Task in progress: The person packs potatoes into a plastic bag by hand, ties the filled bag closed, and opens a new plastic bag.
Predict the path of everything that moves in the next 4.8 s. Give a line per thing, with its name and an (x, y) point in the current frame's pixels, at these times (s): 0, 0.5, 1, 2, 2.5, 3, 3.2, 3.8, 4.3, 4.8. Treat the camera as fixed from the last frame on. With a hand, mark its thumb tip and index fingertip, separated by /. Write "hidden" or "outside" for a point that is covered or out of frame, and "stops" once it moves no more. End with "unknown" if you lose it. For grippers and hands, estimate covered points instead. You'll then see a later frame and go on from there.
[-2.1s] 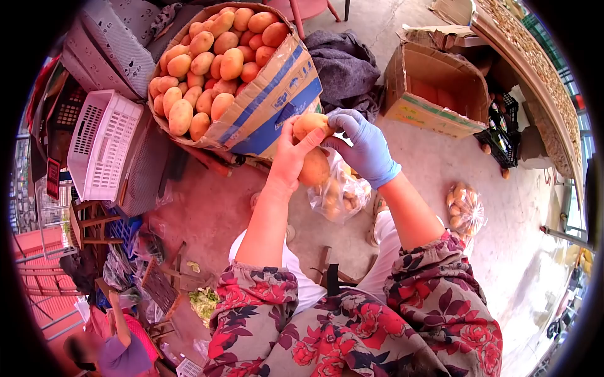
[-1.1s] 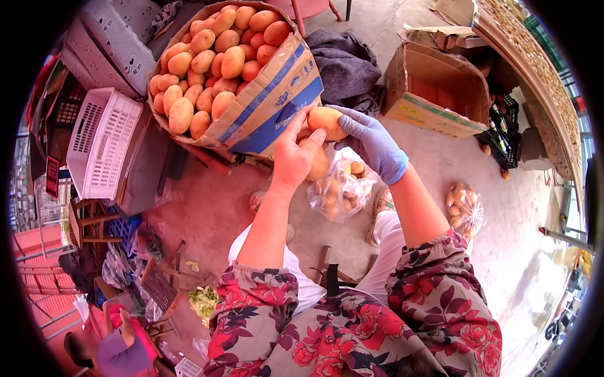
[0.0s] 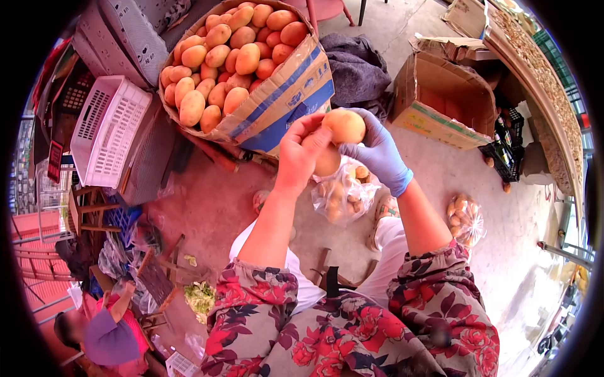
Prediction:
oval yellow potato: (343, 126) (361, 109) (354, 118) (347, 125) (355, 119) (348, 125) (340, 133) (364, 116) (354, 121) (365, 116)
rounded yellow potato: (326, 159) (338, 129) (335, 138) (335, 147) (340, 143) (338, 147) (341, 154) (345, 140) (339, 146) (347, 137)
left hand: (323, 127)/(322, 117) (323, 132)/(331, 120) (331, 140)/(324, 119) (328, 149)/(326, 133) (315, 144)/(327, 129) (330, 148)/(329, 132) (327, 150)/(327, 137) (324, 133)/(318, 132) (328, 141)/(327, 132) (327, 124)/(328, 124)
right hand: (340, 149)/(344, 111) (373, 109)/(349, 106) (369, 114)/(338, 113) (359, 122)/(335, 124) (368, 116)/(344, 118) (359, 126)/(342, 125) (345, 135)/(332, 131) (380, 109)/(347, 116) (369, 115)/(339, 122) (380, 114)/(351, 115)

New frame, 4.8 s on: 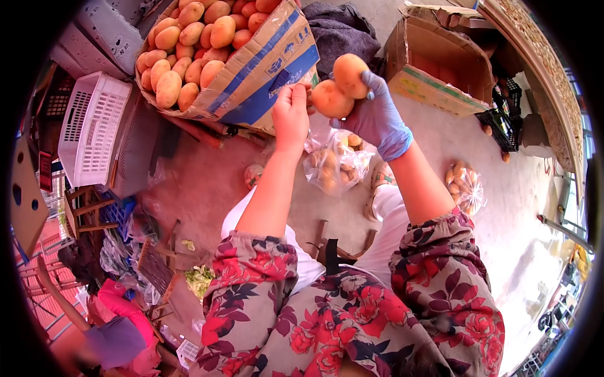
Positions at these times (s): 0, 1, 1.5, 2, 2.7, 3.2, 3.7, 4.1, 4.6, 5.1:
clear plastic bag of potatoes: (336, 164) (341, 158) (337, 166) (307, 177) (289, 167) (291, 168) (293, 172) (293, 179) (308, 173) (296, 180)
oval yellow potato: (351, 75) (327, 161) hidden hidden hidden hidden hidden hidden hidden hidden
rounded yellow potato: (332, 99) (324, 169) hidden hidden hidden hidden hidden hidden hidden hidden
large potato with dark spots: hidden hidden hidden hidden (211, 78) (211, 78) (205, 81) (185, 72) (290, 163) (278, 156)
small oblong potato: hidden hidden hidden hidden hidden (210, 61) (219, 65) (213, 69) (315, 207) (311, 194)
left hand: (310, 88)/(311, 88) (306, 160)/(305, 164) (302, 167)/(302, 170) (273, 180)/(273, 184) (265, 165)/(266, 171) (268, 165)/(269, 169) (269, 171)/(273, 178) (274, 180)/(277, 189) (288, 182)/(285, 182) (263, 170)/(264, 137)
right hand: (367, 72)/(335, 76) (319, 167)/(320, 167) (372, 168)/(378, 167) (339, 162)/(349, 161) (211, 44)/(203, 45) (180, 94)/(206, 63) (197, 102)/(208, 87) (164, 82)/(173, 63) (308, 165)/(281, 165) (282, 184)/(266, 134)

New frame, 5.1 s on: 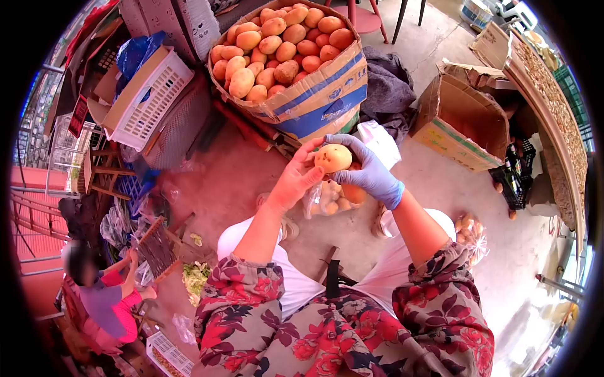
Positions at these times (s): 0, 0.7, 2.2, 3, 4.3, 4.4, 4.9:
large potato with dark spots: (333, 158) (320, 151) (324, 158) (328, 147) (326, 159) stops
small oblong potato: (354, 191) (337, 173) (346, 179) (343, 173) (350, 182) (349, 178) (348, 159)
left hand: (322, 164)/(325, 142) (311, 156)/(314, 138) (314, 159)/(314, 148) (307, 147)/(309, 142) (317, 163)/(315, 154) (317, 163)/(314, 154) (313, 143)/(326, 149)
right hand: (334, 177)/(329, 139) (318, 169)/(315, 132) (326, 173)/(316, 143) (330, 162)/(322, 130) (325, 170)/(320, 145) (324, 171)/(321, 144) (324, 175)/(319, 145)

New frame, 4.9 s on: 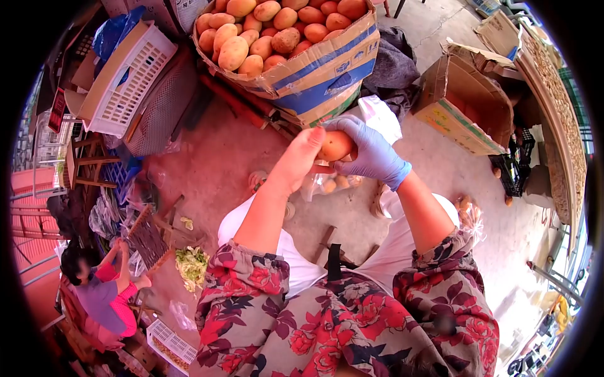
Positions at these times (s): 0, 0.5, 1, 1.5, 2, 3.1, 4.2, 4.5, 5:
large potato with dark spots: (334, 145) (315, 139) (306, 134) (304, 132) (306, 132) (335, 121) (342, 131) stops
small oblong potato: (363, 144) (361, 123) (348, 112) (364, 132) (360, 134) (347, 153) (363, 158) stops
left hand: (325, 126)/(337, 132) (301, 115)/(323, 123) (282, 110)/(320, 116) (286, 116)/(309, 108) (286, 114)/(304, 106) (328, 129)/(339, 116) (340, 148)/(339, 144) stops
right hand: (336, 163)/(330, 127) (376, 100)/(358, 103) (365, 111)/(344, 104) (371, 102)/(356, 101) (372, 109)/(348, 108) (355, 123)/(333, 105) (351, 131)/(334, 119) (350, 133)/(331, 119) (348, 135)/(335, 118)

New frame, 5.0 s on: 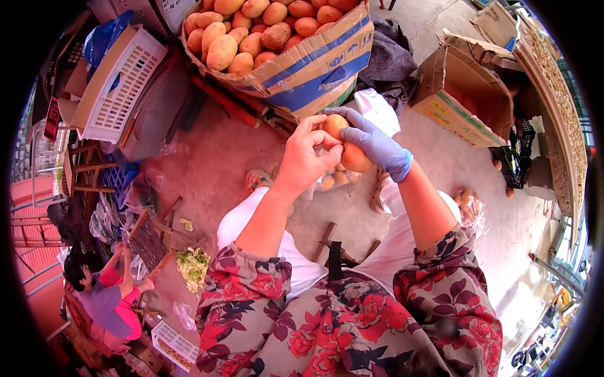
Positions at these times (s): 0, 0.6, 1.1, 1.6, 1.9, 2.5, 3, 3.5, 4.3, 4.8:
large potato with dark spots: (334, 128) (337, 127) (336, 126) (337, 125) (338, 120) (336, 127) (337, 134) (332, 135) (320, 119) (309, 132)
small oblong potato: (357, 156) (364, 152) (359, 154) (360, 149) (361, 146) (365, 146) (371, 155) (360, 160) (361, 141) (363, 136)
left hand: (339, 148)/(335, 142) (339, 143)/(335, 140) (343, 149)/(338, 140) (348, 156)/(337, 146) (349, 157)/(350, 140) (323, 133)/(314, 130) (321, 131)/(319, 116) (316, 138)/(316, 118) (295, 114)/(309, 106) (283, 108)/(310, 111)
right hand: (343, 132)/(329, 115) (355, 121)/(331, 109) (348, 127)/(330, 111) (351, 119)/(331, 110) (354, 113)/(334, 114) (354, 116)/(330, 115) (366, 123)/(327, 109) (349, 136)/(324, 115) (360, 112)/(336, 102) (367, 98)/(334, 108)

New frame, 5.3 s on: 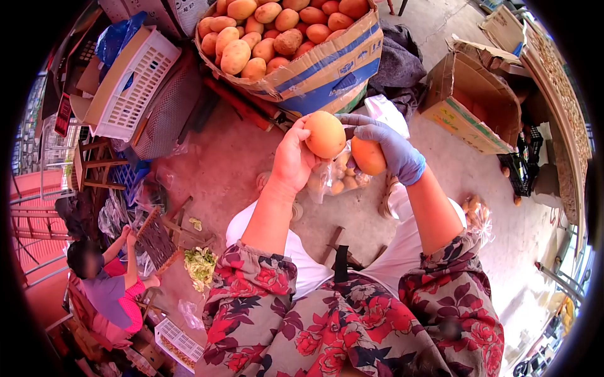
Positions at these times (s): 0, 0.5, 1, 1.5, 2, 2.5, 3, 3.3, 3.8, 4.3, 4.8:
clear plastic bag of potatoes: (339, 176) (339, 176) (339, 176) (339, 176) (339, 176) (339, 176) (339, 176) (339, 176) (339, 176) (324, 141) (325, 155)
large potato with dark spots: (324, 134) (328, 130) (328, 131) (330, 134) (333, 131) (334, 132) (334, 134) (341, 123) (362, 129) (322, 174) (328, 174)
small oblong potato: (368, 155) (364, 164) (362, 147) (358, 148) (358, 146) (358, 146) (359, 147) (366, 140) (371, 159) (325, 188) (317, 185)
left hand: (305, 127)/(322, 115) (318, 134)/(325, 111) (319, 142)/(320, 108) (336, 137)/(328, 113) (326, 136)/(332, 111) (325, 144)/(333, 110) (324, 143)/(335, 114) (321, 125)/(326, 106) (329, 183)/(319, 178) (310, 174)/(314, 169) (300, 171)/(303, 170)
right hand: (357, 126)/(335, 123) (344, 139)/(333, 127) (337, 149)/(336, 112) (336, 155)/(337, 115) (341, 146)/(341, 112) (345, 144)/(341, 113) (347, 145)/(341, 115) (345, 138)/(350, 106) (367, 136)/(362, 138) (325, 173)/(317, 177) (368, 168)/(374, 154)

